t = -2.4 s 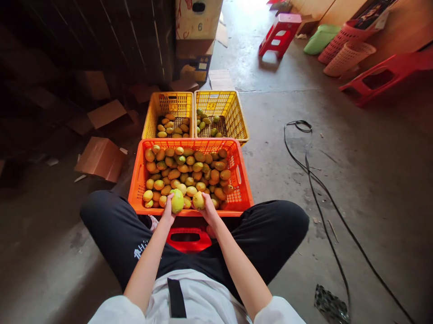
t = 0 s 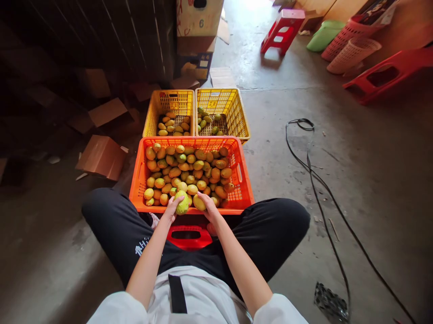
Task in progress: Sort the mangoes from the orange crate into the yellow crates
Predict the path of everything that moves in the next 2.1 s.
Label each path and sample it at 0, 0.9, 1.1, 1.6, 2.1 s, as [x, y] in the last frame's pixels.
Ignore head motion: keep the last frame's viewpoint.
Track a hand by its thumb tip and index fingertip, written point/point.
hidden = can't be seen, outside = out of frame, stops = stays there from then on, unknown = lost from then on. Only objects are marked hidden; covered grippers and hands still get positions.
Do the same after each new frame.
left hand: [184, 194]/[181, 195] [173, 190]/[177, 193] [179, 191]/[177, 193] [173, 192]/[178, 193] [174, 190]/[178, 193]

